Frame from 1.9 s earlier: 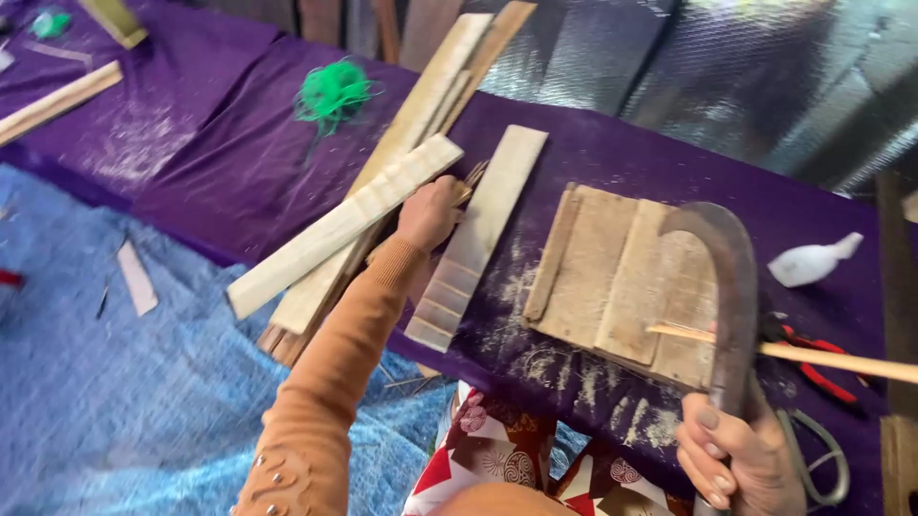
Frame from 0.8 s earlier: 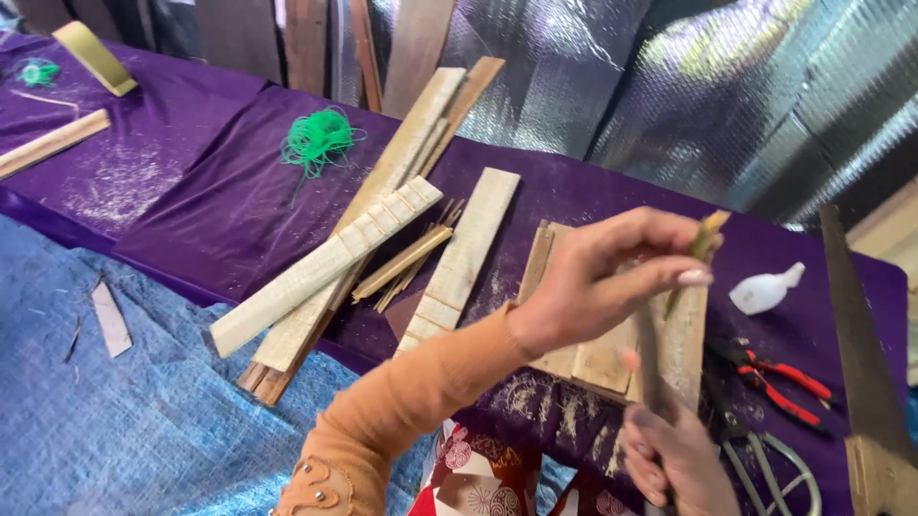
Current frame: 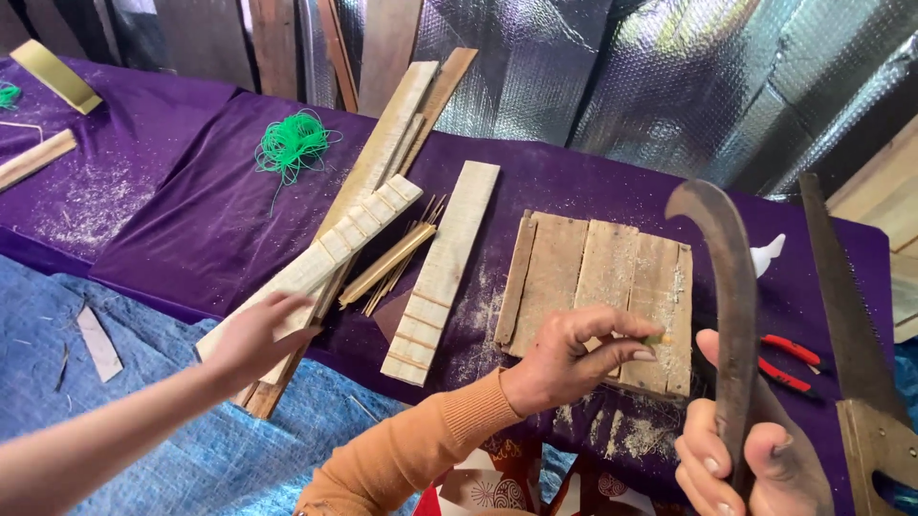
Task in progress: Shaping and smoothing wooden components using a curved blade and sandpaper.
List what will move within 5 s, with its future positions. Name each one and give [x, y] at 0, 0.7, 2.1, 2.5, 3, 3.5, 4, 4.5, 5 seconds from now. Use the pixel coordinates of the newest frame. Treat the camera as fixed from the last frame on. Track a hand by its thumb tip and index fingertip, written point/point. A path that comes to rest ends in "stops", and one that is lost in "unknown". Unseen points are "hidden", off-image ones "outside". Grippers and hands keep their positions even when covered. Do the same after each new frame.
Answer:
curved hooked blade: [736, 308] [704, 316] [698, 321] [699, 319] [698, 313] [694, 306] [664, 301] [628, 312] [636, 313]
bamboo stick: [650, 340] [668, 346] [673, 343] [672, 336] [677, 332] [676, 337] [671, 337] [638, 323] [637, 319]
left hand: [646, 353]/[658, 337] [661, 359]/[668, 341] [669, 356]/[680, 339] [669, 362]/[677, 329] [673, 346]/[661, 332] [668, 346]/[660, 340] [667, 342]/[664, 324] [632, 309]/[627, 300] [653, 339]/[651, 321]
right hand: [777, 435]/[707, 337] [742, 421]/[691, 330] [726, 407]/[689, 330] [728, 398]/[684, 328] [728, 387]/[685, 324] [720, 372]/[690, 338] [694, 370]/[652, 325] [645, 358]/[627, 325] [654, 373]/[637, 322]

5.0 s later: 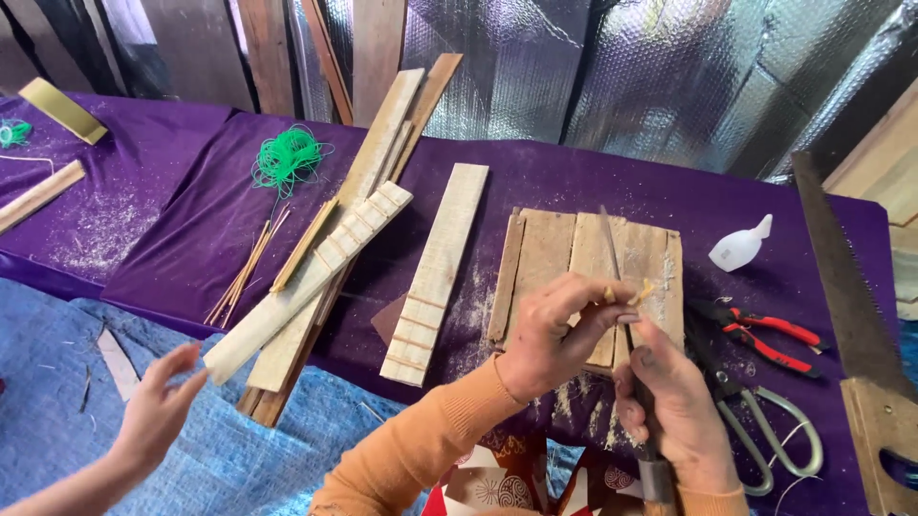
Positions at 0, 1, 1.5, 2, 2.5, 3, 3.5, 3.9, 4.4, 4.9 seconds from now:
curved hooked blade: [620, 294] [714, 321] [787, 337] [757, 308] [685, 292] [670, 291] [663, 291] [672, 290] [672, 293] [666, 297]
bamboo stick: [614, 297] [576, 298] [598, 325] [619, 316] [643, 325] [649, 324] [645, 322] [647, 323] [652, 328] [651, 333]
thin pale bamboo sliver: hidden [830, 304] [846, 336] [768, 343] stops
left hand: [631, 315]/[627, 297] [541, 250]/[539, 230] [585, 286]/[593, 270] [620, 335]/[626, 319] [636, 336]/[650, 309] [647, 334]/[656, 311] [642, 330]/[644, 312] [644, 329]/[656, 306] [637, 324]/[657, 311] [636, 332]/[651, 322]
right hand: [636, 350]/[624, 304] [736, 398]/[689, 365] [814, 397]/[736, 381] [778, 381]/[715, 341] [712, 384]/[666, 310] [699, 380]/[660, 311] [694, 377]/[653, 309] [698, 381]/[656, 318] [699, 389]/[653, 319] [700, 395]/[661, 343]

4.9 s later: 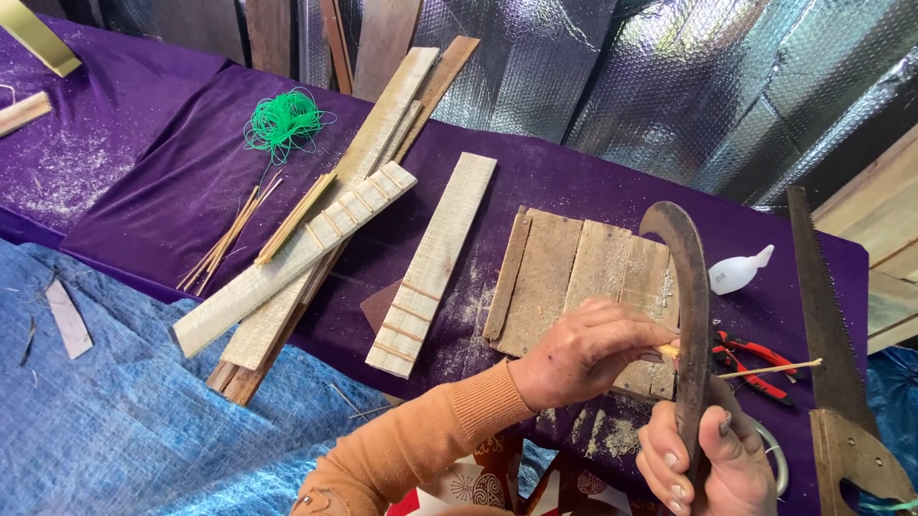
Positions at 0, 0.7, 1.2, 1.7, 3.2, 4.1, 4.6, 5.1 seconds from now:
curved hooked blade: [693, 318] [685, 315] [659, 300] [725, 301] [839, 372] [710, 280] [676, 279] [669, 281]
bamboo stick: [668, 351] [645, 357] [636, 344] [657, 317] [604, 322] [620, 323] [632, 315] [634, 314]
dark green bamboo sliver: hidden hidden hidden hidden [774, 359] [735, 365] stops
left hand: [652, 349]/[670, 340] [639, 360]/[656, 345] [641, 342]/[618, 343] [606, 309]/[612, 317] [607, 296]/[615, 290] [623, 336]/[628, 313] [625, 322]/[622, 310] [626, 319]/[622, 310]
right hand: [719, 420]/[682, 363] [717, 395]/[678, 449] [694, 388]/[637, 399] [744, 368]/[700, 348] [867, 401]/[845, 416] [740, 382]/[693, 305] [706, 390]/[662, 306] [697, 379]/[652, 309]

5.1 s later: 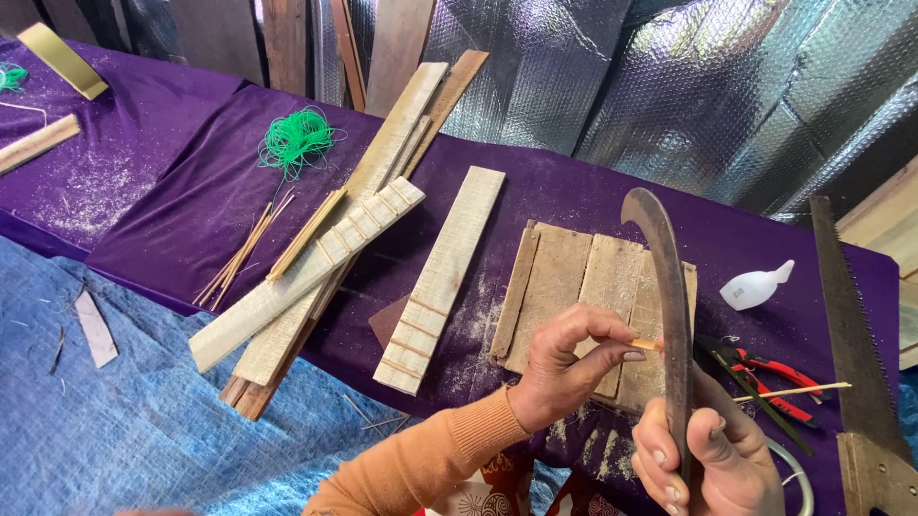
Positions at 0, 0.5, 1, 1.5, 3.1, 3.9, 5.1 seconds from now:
curved hooked blade: [676, 312] [759, 307] [721, 304] [638, 327] [607, 331] [599, 331] [585, 347]
bamboo stick: [641, 344] [596, 308] [588, 305] [603, 318] [636, 320] stops
left hand: [633, 348]/[629, 339] [586, 299]/[586, 290] [569, 276]/[575, 262] [606, 279]/[623, 273] [651, 291]/[654, 300] [640, 279]/[653, 295] [645, 291]/[662, 297]
right hand: [705, 419]/[659, 340] [774, 416]/[731, 345] [744, 407]/[702, 338] [661, 444]/[641, 361] [623, 441]/[621, 381] [627, 393]/[624, 367] [593, 451]/[621, 388]

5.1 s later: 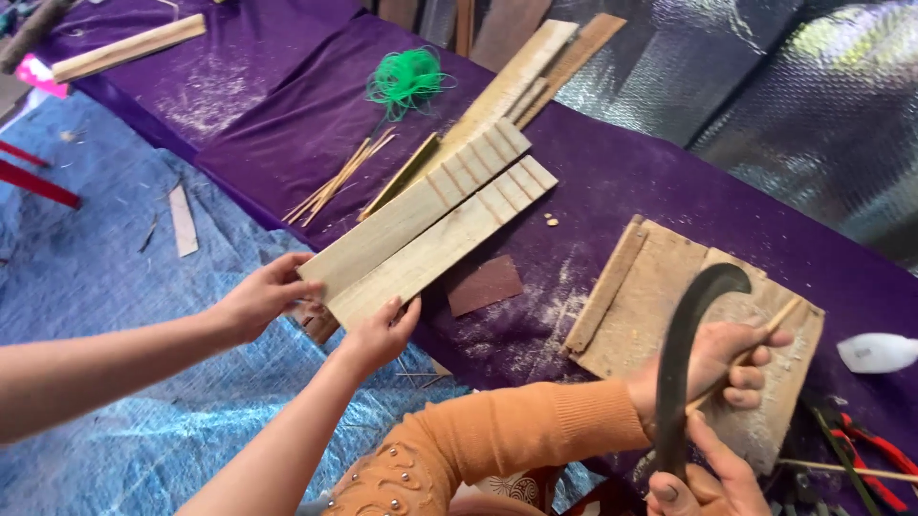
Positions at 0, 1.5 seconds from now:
right hand: [658, 474]/[701, 418] [662, 456]/[701, 409]

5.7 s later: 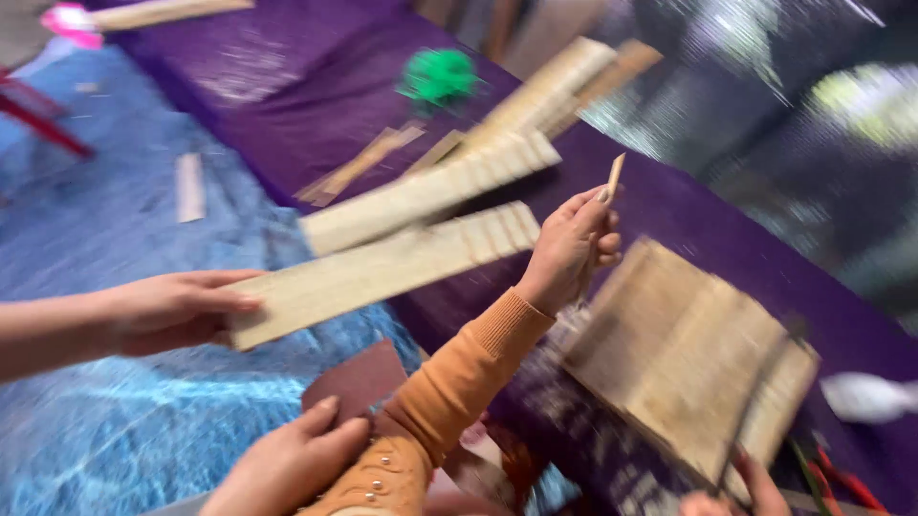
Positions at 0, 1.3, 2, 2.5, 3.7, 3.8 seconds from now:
bamboo stick: [602, 215] [780, 393] stops
left hand: [609, 199]/[611, 191] [809, 373]/[821, 384] [792, 362]/[808, 378] [795, 368]/[809, 378] [801, 363]/[814, 378] [800, 363]/[816, 377]

